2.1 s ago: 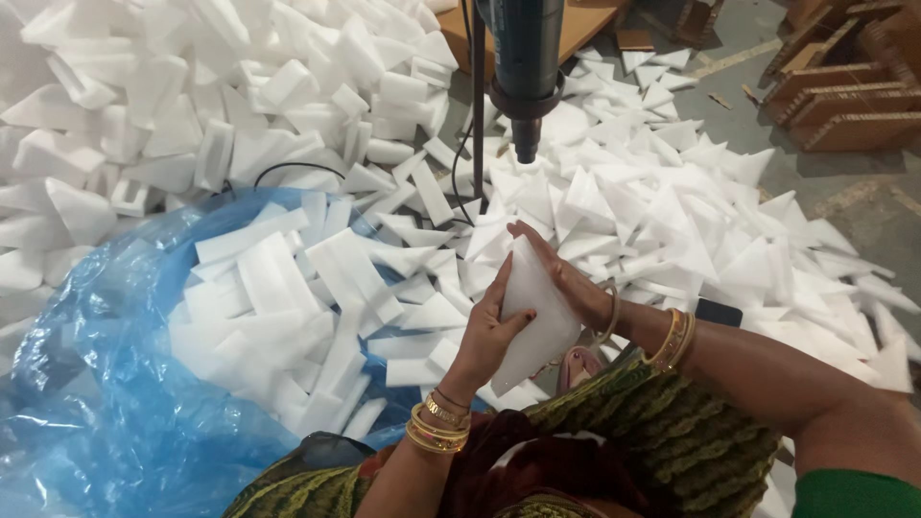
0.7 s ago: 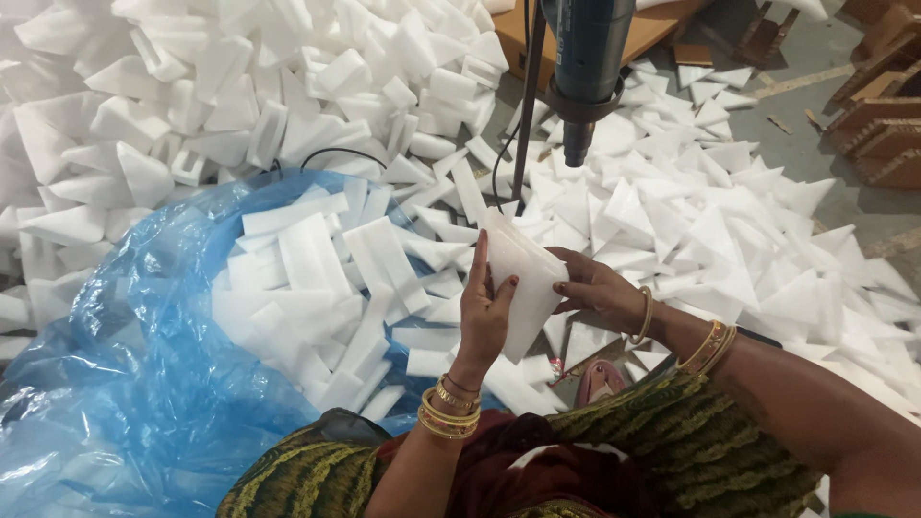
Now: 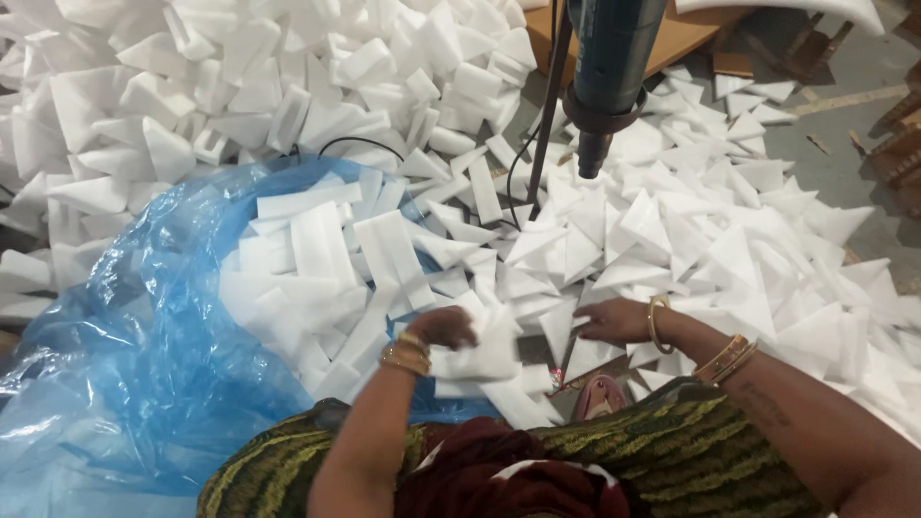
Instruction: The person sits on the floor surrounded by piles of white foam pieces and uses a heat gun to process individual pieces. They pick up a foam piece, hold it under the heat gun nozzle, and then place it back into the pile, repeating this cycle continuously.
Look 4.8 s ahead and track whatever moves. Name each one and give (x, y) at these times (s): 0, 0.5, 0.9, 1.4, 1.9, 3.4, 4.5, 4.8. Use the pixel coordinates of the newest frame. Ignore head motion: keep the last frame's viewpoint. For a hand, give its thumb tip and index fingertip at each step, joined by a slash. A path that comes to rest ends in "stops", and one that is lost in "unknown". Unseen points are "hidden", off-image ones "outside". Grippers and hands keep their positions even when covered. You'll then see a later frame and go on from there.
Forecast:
white foam corner piece: (486, 342) (401, 43) hidden hidden hidden hidden hidden hidden
white foam strip: (515, 403) (515, 403) (515, 403) (515, 403) (539, 365) (446, 314) (485, 324) (482, 323)
white foam triangle: hidden hidden hidden hidden (626, 251) (519, 269) (556, 287) (559, 287)
left hand: (483, 322)/(483, 299) (430, 81)/(373, 26) (440, 326)/(428, 316) (481, 381)/(471, 334) (511, 364)/(528, 348) (473, 279)/(491, 272) (522, 288)/(517, 268) (527, 292)/(521, 250)
right hand: (582, 336)/(576, 315) (588, 350)/(573, 323) (592, 356)/(578, 333) (617, 332)/(605, 307) (635, 261)/(636, 247) (521, 285)/(519, 267) (569, 283)/(562, 247) (570, 281)/(565, 247)

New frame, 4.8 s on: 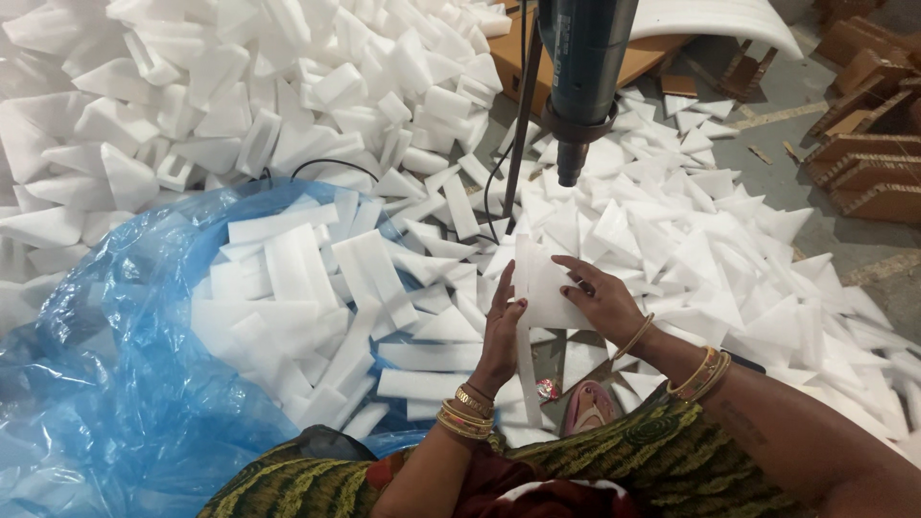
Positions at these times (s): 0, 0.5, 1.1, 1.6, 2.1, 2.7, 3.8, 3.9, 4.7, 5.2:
white foam strip: (524, 331) (534, 332) (566, 245) (550, 329) (535, 343) (478, 304) (424, 299) (434, 303) (520, 335) (522, 332)
white foam triangle: (553, 298) (557, 299) (589, 227) (577, 288) (562, 304) (519, 325) (468, 326) (476, 328) (553, 363) (553, 363)
white foam triangle: hidden hidden hidden hidden hidden hidden (540, 330) (555, 328) (558, 302) (559, 301)
left hand: (522, 304)/(513, 262) (529, 307)/(521, 264) (545, 201)/(564, 187) (540, 290)/(538, 256) (531, 305)/(526, 268) (473, 287)/(478, 272) (435, 283)/(430, 269) (443, 284)/(436, 270) (527, 307)/(517, 269) (527, 305)/(518, 267)
right hand: (563, 292)/(556, 259) (568, 293)/(559, 260) (596, 210)/(582, 190) (585, 281)/(575, 249) (568, 291)/(558, 257) (537, 354)/(521, 344) (553, 335)/(552, 336) (576, 329)/(571, 329) (577, 304)/(561, 270) (578, 302)/(564, 270)

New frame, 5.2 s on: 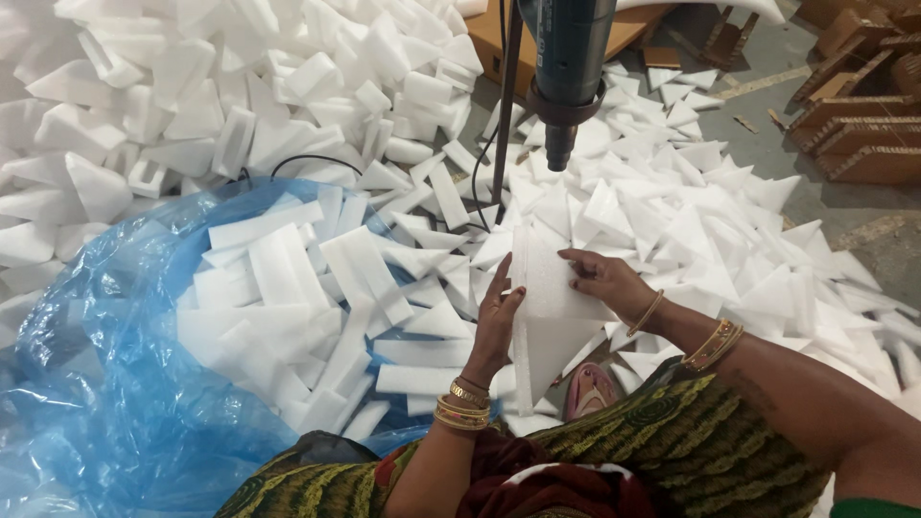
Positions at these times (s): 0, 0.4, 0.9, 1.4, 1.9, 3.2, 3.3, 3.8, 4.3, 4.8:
white foam strip: (520, 319) (506, 314) (518, 320) (524, 314) (538, 307) (538, 325) (535, 326) (536, 329) (546, 345) (552, 331)
white foam triangle: (551, 348) (535, 340) (551, 347) (557, 343) (571, 333) (573, 343) (568, 345) (563, 358) (578, 391) (504, 292)
white foam triangle: (553, 286) (564, 288) (553, 285) (558, 282) (572, 274) (573, 283) (569, 284) (568, 300) (541, 302) (523, 368)
left hand: (521, 292)/(510, 254) (505, 286)/(499, 251) (515, 290)/(510, 258) (522, 285)/(516, 255) (530, 270)/(534, 246) (538, 296)/(525, 253) (535, 298)/(521, 255) (547, 320)/(538, 272) (519, 304)/(544, 277) (505, 312)/(544, 295)
right hand: (572, 286)/(556, 254) (593, 286)/(577, 277) (569, 284)/(558, 253) (572, 293)/(555, 248) (591, 289)/(567, 242) (591, 296)/(563, 242) (584, 298)/(559, 241) (579, 309)/(561, 244) (605, 260)/(573, 241) (582, 268)/(560, 250)

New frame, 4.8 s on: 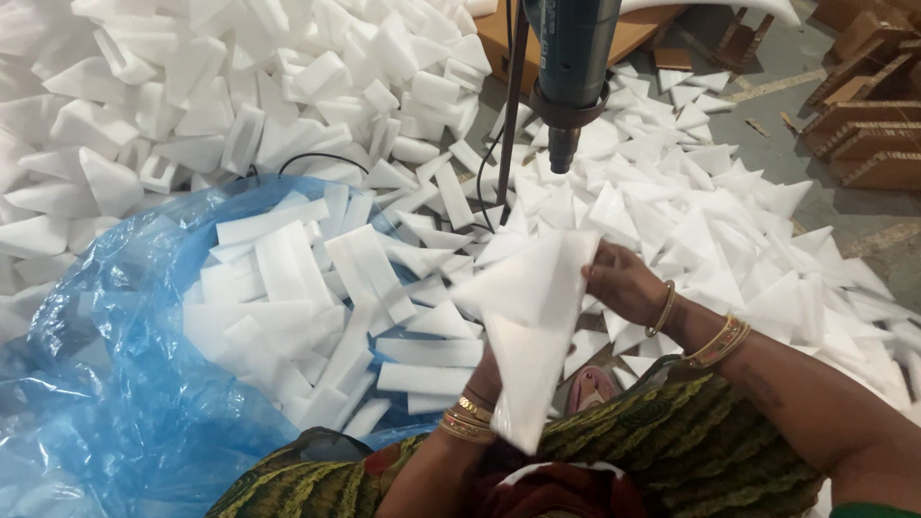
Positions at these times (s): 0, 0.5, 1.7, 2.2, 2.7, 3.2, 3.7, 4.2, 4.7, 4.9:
white foam strip: (554, 331) (585, 296) (564, 293) (533, 216) (580, 306) (588, 336) (576, 329) (566, 313) (560, 287) (567, 288)
white foam triangle: (507, 291) (562, 256) (550, 295) (523, 218) (569, 312) (577, 343) (566, 334) (554, 321) (565, 266) (570, 262)
white foam triangle: (524, 367) (559, 313) (580, 262) hidden hidden hidden hidden hidden (537, 302) (541, 309)
left hand: (507, 311)/(547, 294) (541, 302)/(515, 260) (544, 262)/(545, 230) (523, 175)/(528, 148) (563, 281)/(558, 244) (570, 310)/(563, 268) (558, 309)/(552, 262) (545, 307)/(529, 255) (524, 294)/(508, 253) (528, 301)/(509, 251)
right hand: (586, 268)/(564, 250) (608, 228)/(597, 212) (577, 233)/(558, 230) (562, 160)/(549, 162) (585, 253)/(566, 235) (591, 279)/(572, 245) (583, 277)/(561, 244) (571, 313)/(570, 257) (565, 357)/(534, 345) (591, 278)/(598, 233)

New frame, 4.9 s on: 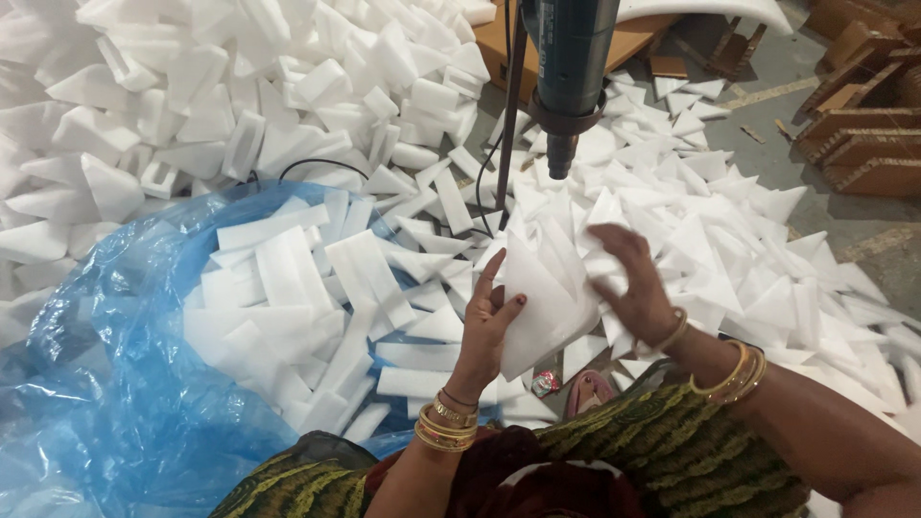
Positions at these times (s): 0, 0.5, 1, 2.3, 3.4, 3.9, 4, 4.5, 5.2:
white foam strip: (561, 288) (582, 304) (587, 295) (577, 306) (564, 324) (559, 324) (557, 323) (570, 284) (554, 278)
white foam triangle: (564, 262) (592, 290) (597, 281) hidden hidden hidden hidden hidden hidden
white foam triangle: (535, 309) (564, 318) (570, 307) (567, 314) (554, 332) (550, 329) (548, 328) (563, 278) (547, 272)
left hand: (523, 301)/(504, 251) (557, 319)/(547, 262) (561, 307)/(553, 257) (561, 304)/(551, 256) (550, 321)/(541, 259) (547, 319)/(545, 263) (545, 315)/(542, 263) (524, 321)/(515, 261) (488, 295)/(488, 270)
right hand: (585, 278)/(592, 233) (588, 266)/(572, 247) (587, 252)/(568, 241) (578, 256)/(556, 236) (581, 258)/(547, 246) (570, 276)/(553, 255) (573, 273)/(557, 253) (607, 232)/(592, 220) (604, 240)/(594, 226)

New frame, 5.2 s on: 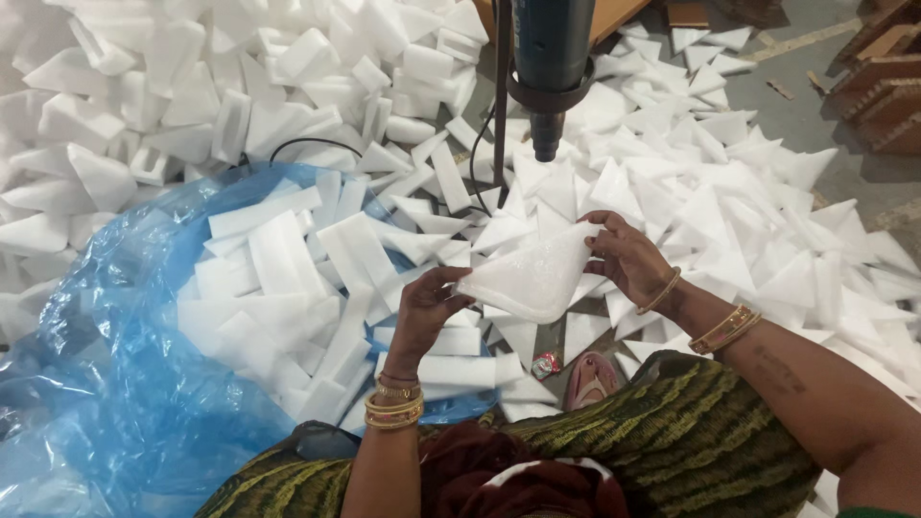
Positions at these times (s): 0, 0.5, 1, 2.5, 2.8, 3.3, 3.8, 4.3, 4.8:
white foam strip: (538, 279) (410, 278) hidden hidden hidden hidden hidden hidden hidden
white foam triangle: (531, 273) (405, 278) hidden hidden hidden hidden hidden hidden hidden
white foam strip: (443, 371) (443, 371) (443, 371) (443, 371) (438, 363) (440, 372) (462, 328) (473, 337) (485, 336)
white foam triangle: (583, 334) (583, 334) (583, 334) (583, 334) (583, 334) (566, 333) (561, 316) (481, 278) (505, 295)
left hand: (469, 299)/(469, 273) (410, 246)/(412, 224) (559, 462)/(562, 456) (529, 341)/(541, 323) (461, 387)/(453, 352) (479, 389)/(466, 356) (474, 315)/(459, 281) (450, 272)/(460, 253) (482, 284)/(467, 248)
right hand: (591, 237)/(582, 221) (570, 339)/(554, 313) (580, 347)/(559, 320) (623, 297)/(615, 276) (607, 310)/(602, 282) (576, 348)/(580, 315) (571, 319)/(572, 296) (528, 303)/(498, 268) (531, 308)/(516, 262)

